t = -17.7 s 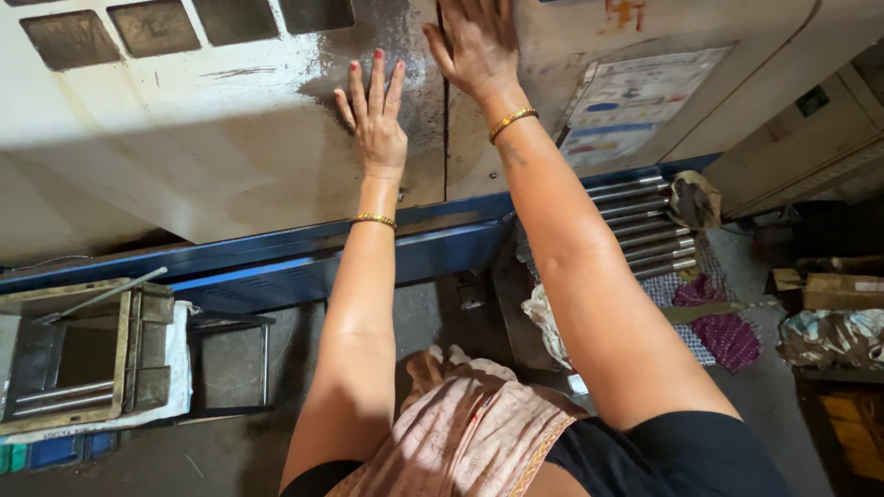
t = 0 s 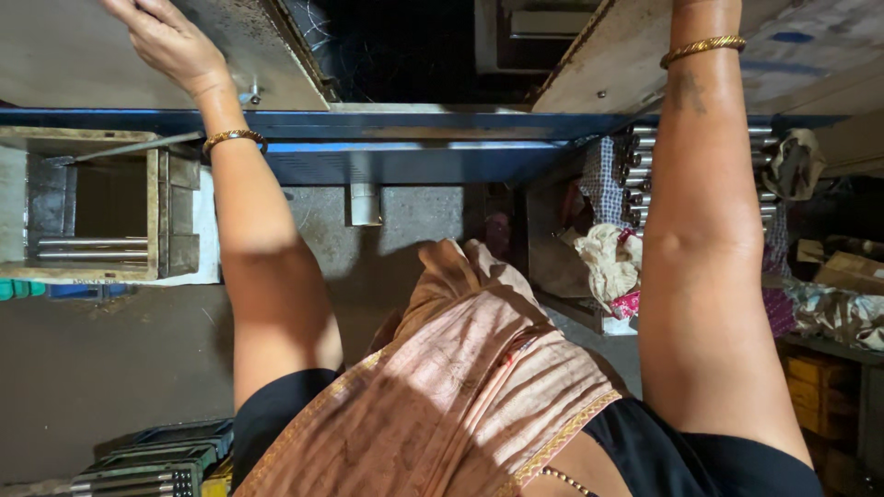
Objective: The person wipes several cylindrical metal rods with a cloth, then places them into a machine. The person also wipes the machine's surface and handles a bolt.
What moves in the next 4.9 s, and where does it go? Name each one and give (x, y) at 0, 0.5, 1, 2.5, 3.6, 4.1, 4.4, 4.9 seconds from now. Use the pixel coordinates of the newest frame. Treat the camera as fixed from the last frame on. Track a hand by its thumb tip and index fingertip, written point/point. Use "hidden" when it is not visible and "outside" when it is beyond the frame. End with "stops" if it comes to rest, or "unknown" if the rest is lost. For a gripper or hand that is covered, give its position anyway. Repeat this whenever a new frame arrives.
shiny silver metal rod: hidden hidden hidden outside (486, 154) (608, 289) (681, 310) (697, 306)
worn cream sliding door with windows: hidden (161, 54) (123, 38) (93, 36) (180, 77) stops
worn cream sliding door with paper notice: hidden hidden (737, 0) (640, 75) stops

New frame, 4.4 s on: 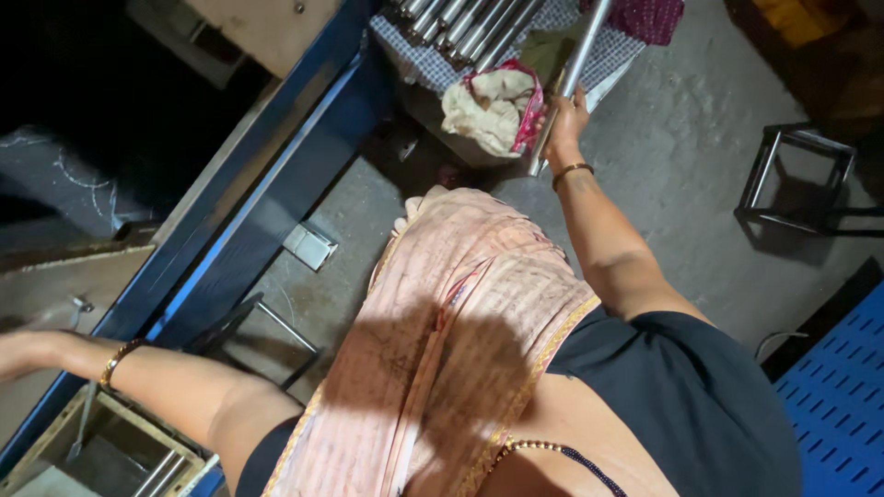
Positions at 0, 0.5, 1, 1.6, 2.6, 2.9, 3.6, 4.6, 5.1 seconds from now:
shiny silver metal rod: (570, 81) (584, 60) (579, 58) (580, 47) stops
dark metal rod with bright ends: (507, 32) (507, 32) (507, 32) (519, 29) (505, 14) (433, 8) (298, 99) outside outside
right hand: (556, 93)/(576, 71) (571, 56)/(601, 52) (548, 64)/(578, 34) (537, 65)/(542, 18) outside outside (295, 104)/(275, 80) outside outside

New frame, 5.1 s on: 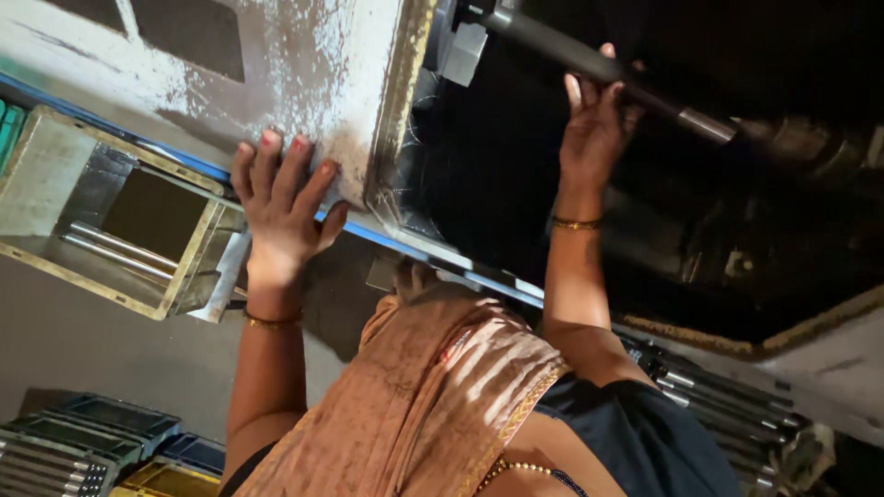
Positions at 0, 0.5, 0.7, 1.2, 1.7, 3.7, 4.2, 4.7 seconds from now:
dark metal rod with bright ends: (608, 72) (604, 62) (604, 63) (594, 58) (599, 48) hidden hidden hidden
worn cream sliding door with windows: (214, 83) (214, 83) (214, 83) (214, 83) (214, 83) (268, 137) (255, 120) (241, 118)
worn cream sliding door with paper notice: (836, 373) (836, 373) (836, 373) (836, 373) (836, 373) hidden hidden (817, 377)
left hand: (346, 198)/(330, 165) (347, 209)/(326, 177) (348, 205)/(326, 175) (346, 200)/(325, 166) (293, 162)/(266, 140) (292, 132)/(276, 118) stops
right hand: (618, 92)/(637, 64) (610, 78)/(625, 54) (608, 77)/(624, 53) (606, 71)/(606, 55) (539, 121)/(576, 81) unknown

